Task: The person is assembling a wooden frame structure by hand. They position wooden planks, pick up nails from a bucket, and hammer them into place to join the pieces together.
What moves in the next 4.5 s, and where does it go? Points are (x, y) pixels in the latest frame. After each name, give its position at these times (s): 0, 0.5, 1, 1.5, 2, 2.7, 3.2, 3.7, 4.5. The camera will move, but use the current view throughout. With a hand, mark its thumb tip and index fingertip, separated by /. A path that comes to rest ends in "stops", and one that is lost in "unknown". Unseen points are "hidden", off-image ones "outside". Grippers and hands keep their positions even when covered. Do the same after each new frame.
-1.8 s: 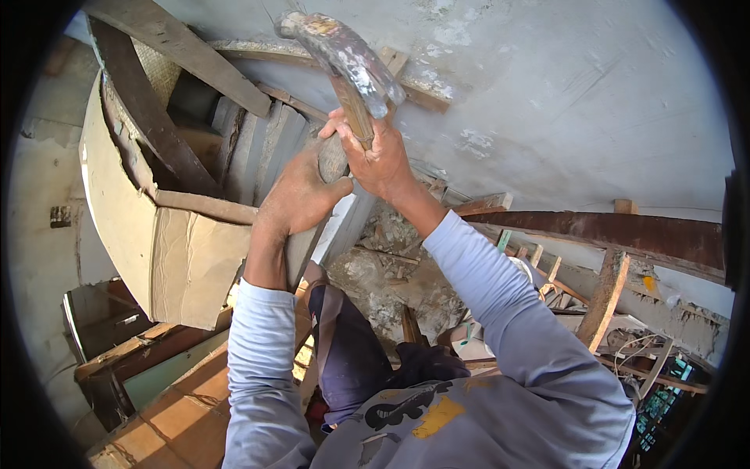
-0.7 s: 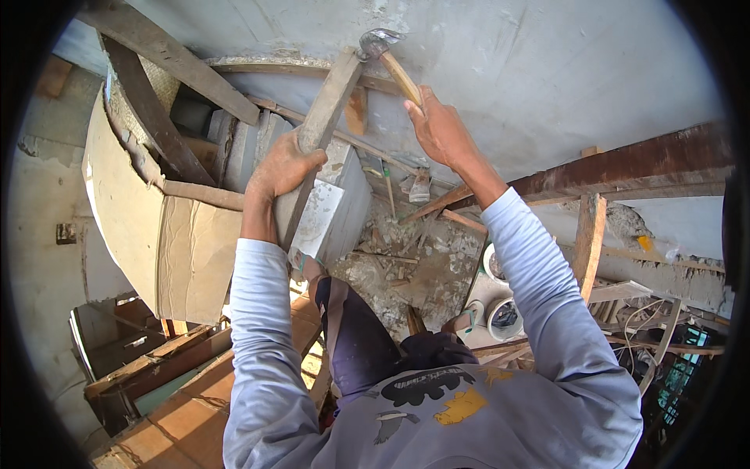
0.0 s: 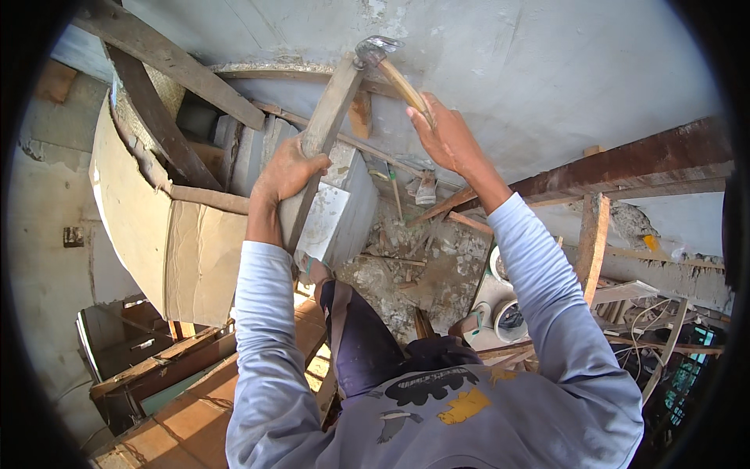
claw hammer with wooden handle: (396, 77) (440, 215) (440, 217) (380, 268) (375, 285) (372, 299) (388, 269) (381, 258) (402, 193)
long grey wooden plank: (295, 202) (298, 201) (295, 206) (319, 180) stops
left hand: (326, 162)/(322, 153) (325, 153)/(314, 128) (323, 150)/(304, 123) (395, 258)/(393, 254) (384, 284)/(379, 282) (371, 297)/(368, 298) (395, 280)/(391, 278) (387, 250)/(389, 248) (388, 183)/(390, 178)
right hand: (411, 110)/(417, 100) (441, 240)/(445, 234) (441, 241)/(445, 238) (398, 290)/(400, 285) (499, 279)/(500, 280) (510, 268)/(511, 271) (453, 258)/(449, 262) (403, 248)/(396, 254) (395, 231)/(399, 225)

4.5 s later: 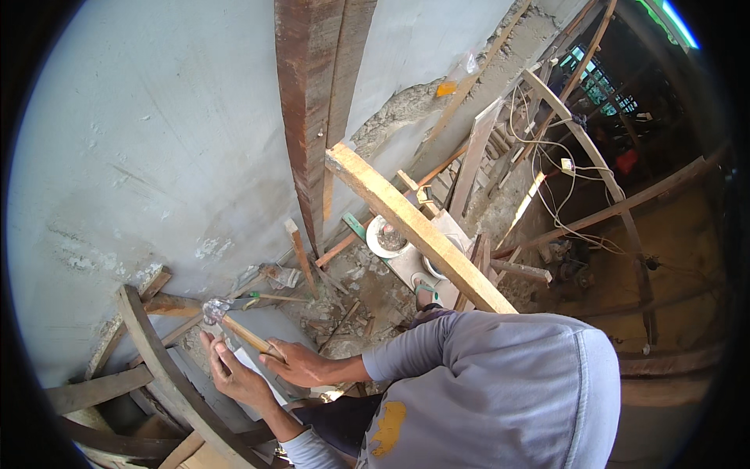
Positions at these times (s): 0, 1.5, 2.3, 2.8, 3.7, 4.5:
claw hammer with wooden handle: (240, 331) (165, 280) (162, 285) (160, 285) (162, 283) (156, 282)
long grey wooden plank: (178, 393) (214, 434) stops
left hand: (215, 348)/(217, 339) (132, 293)/(126, 284) (129, 291)/(122, 285) (129, 292)/(122, 287) (119, 295)/(110, 286) (118, 300)/(111, 293)
right hand: (263, 359)/(267, 347) (200, 312)/(193, 292) (190, 310)/(185, 291) (189, 307)/(186, 291) (189, 303)/(184, 287) (180, 298)/(177, 282)

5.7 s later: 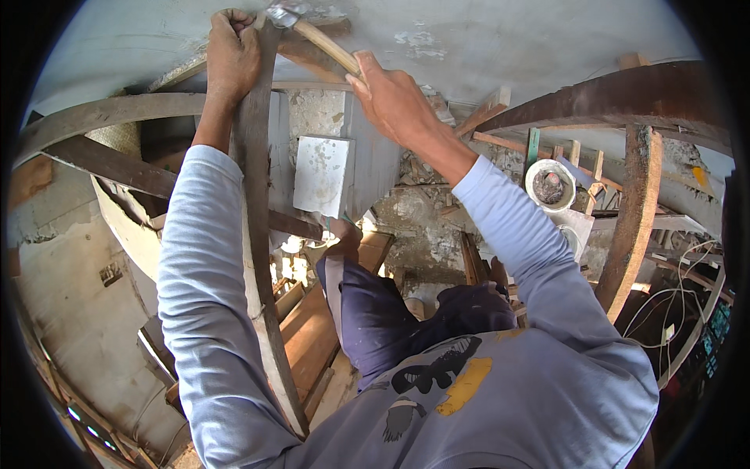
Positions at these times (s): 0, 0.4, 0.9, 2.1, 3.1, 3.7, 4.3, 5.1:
claw hammer with wooden handle: (319, 41) (326, 35) (336, 35) (527, 124) (641, 299) (644, 304) (647, 184) (557, 139)
long grey wooden plank: (258, 229) (259, 228) (261, 231) (248, 236) (248, 236) (248, 236) (232, 267) (276, 377)
left hand: (248, 25)/(241, 17) (248, 25)/(240, 17) (247, 28)/(236, 17) (350, 301)/(340, 295) (269, 294)/(247, 274) (279, 312)/(256, 292) (288, 333)/(266, 327) (279, 351)/(269, 355)
right hand: (343, 69)/(354, 51) (357, 88)/(361, 69) (345, 74)/(358, 49) (503, 144)/(502, 138) (633, 300)/(626, 287) (625, 309)/(621, 298) (623, 200)/(617, 188) (558, 170)/(568, 141)

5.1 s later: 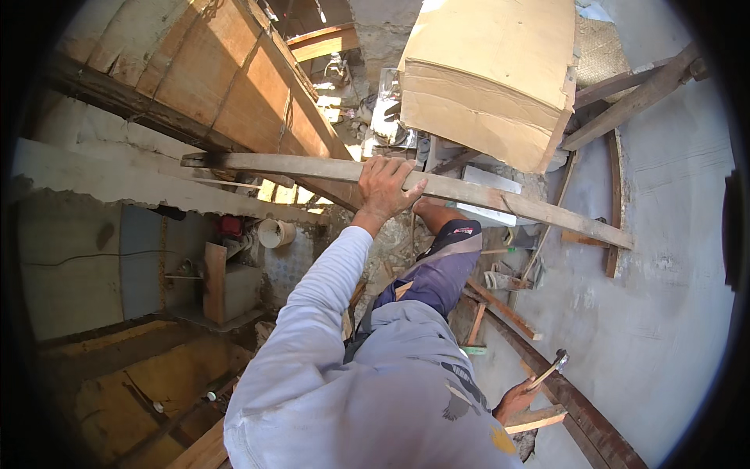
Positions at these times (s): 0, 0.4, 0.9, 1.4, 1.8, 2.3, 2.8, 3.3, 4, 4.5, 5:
claw hammer with wooden handle: (545, 374) (540, 376) (556, 322) (442, 327) (414, 344) (411, 357) stops
long grey wooden plank: (416, 183) (498, 194) (531, 209) (544, 178) hidden hidden hidden hidden hidden (479, 184) (479, 184)
short reddish wooden plank: hidden hidden hidden hidden (359, 386) (359, 386) (359, 386) (340, 378) (350, 392) (435, 429) (528, 431)
left hand: (423, 179)/(414, 162) (410, 176)/(404, 166) (407, 172)/(399, 162) (395, 167)/(387, 139) (458, 238)/(470, 215) (468, 278)/(480, 266) (464, 272)/(474, 260) (466, 262)/(471, 247) (448, 373)/(458, 370) (474, 450)/(483, 451) (507, 418)/(508, 400)
right hand: (534, 377)/(538, 380) (531, 378)/(522, 379) (549, 322)/(541, 320) (440, 323)/(435, 323) (413, 340)/(410, 337) (413, 357)/(411, 354) (392, 361)/(392, 362) (335, 357)/(323, 364) (349, 371)/(335, 373) (405, 418)/(408, 429) (472, 463)/(497, 444)

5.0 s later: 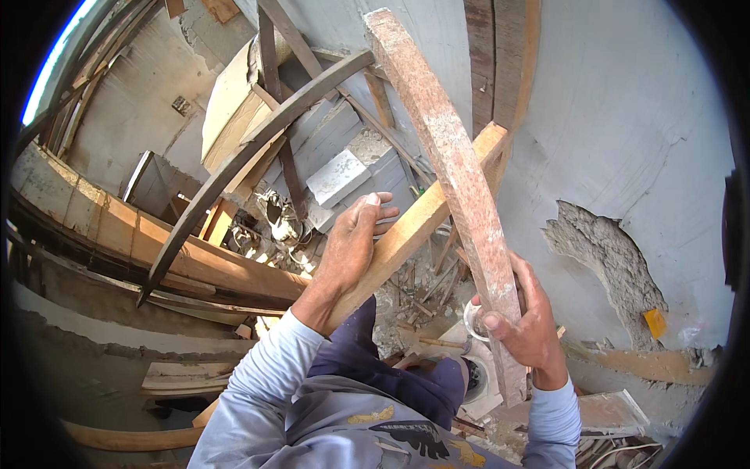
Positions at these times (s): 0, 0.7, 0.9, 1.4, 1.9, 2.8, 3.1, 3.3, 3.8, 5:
short reddish wooden plank: (459, 176) (375, 120) (369, 120) (368, 111) (366, 113) (368, 112) (355, 115) (363, 110) (365, 108) (373, 119)
left hand: (376, 196)/(392, 201) (402, 212)/(407, 203) (413, 217)/(415, 203) (426, 222)/(422, 204) (422, 218)/(420, 202) (426, 228)/(422, 205) (367, 312)/(355, 276) (350, 334)/(336, 302) (351, 322)/(340, 298) (365, 127)/(383, 145)
right hand: (485, 308)/(499, 253) (353, 124)/(376, 115) (383, 131)/(406, 116) (430, 170)/(436, 140) (431, 174)/(438, 142) (441, 187)/(456, 158) (431, 189)/(447, 162) (438, 188)/(456, 162) (439, 181)/(458, 153) (442, 169)/(462, 157)

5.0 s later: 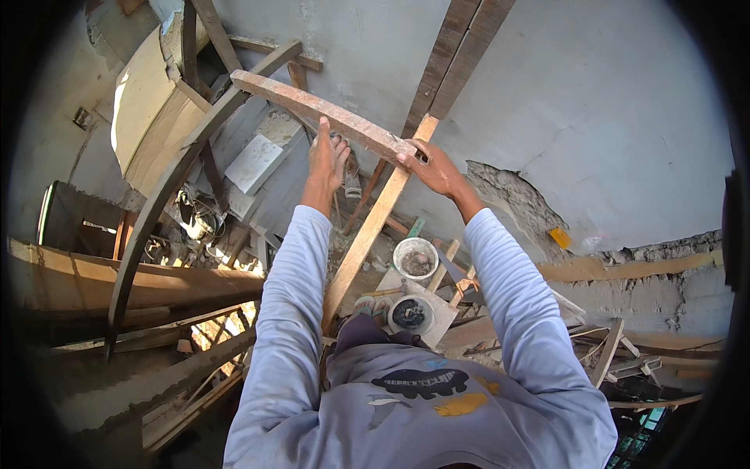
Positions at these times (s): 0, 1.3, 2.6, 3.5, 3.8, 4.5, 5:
claw hammer with wooden handle: (384, 293) (384, 293) (396, 306) (404, 273) (429, 276) (479, 195) (458, 170)
short reddish wooden plank: (328, 114) (310, 124) (322, 139) (332, 142) (336, 131) (339, 112) (332, 111)
left hand: (323, 122)/(327, 133) (320, 102)/(329, 110) (312, 101)/(327, 114) (318, 100)/(328, 111) (320, 103)/(324, 110) (347, 94)/(323, 112) (341, 100)/(319, 114)
right hand: (400, 154)/(405, 141) (375, 299)/(373, 303) (395, 311)/(392, 316) (397, 288)/(393, 291) (424, 298)/(427, 299) (468, 223)/(468, 213) (454, 194)/(458, 189)

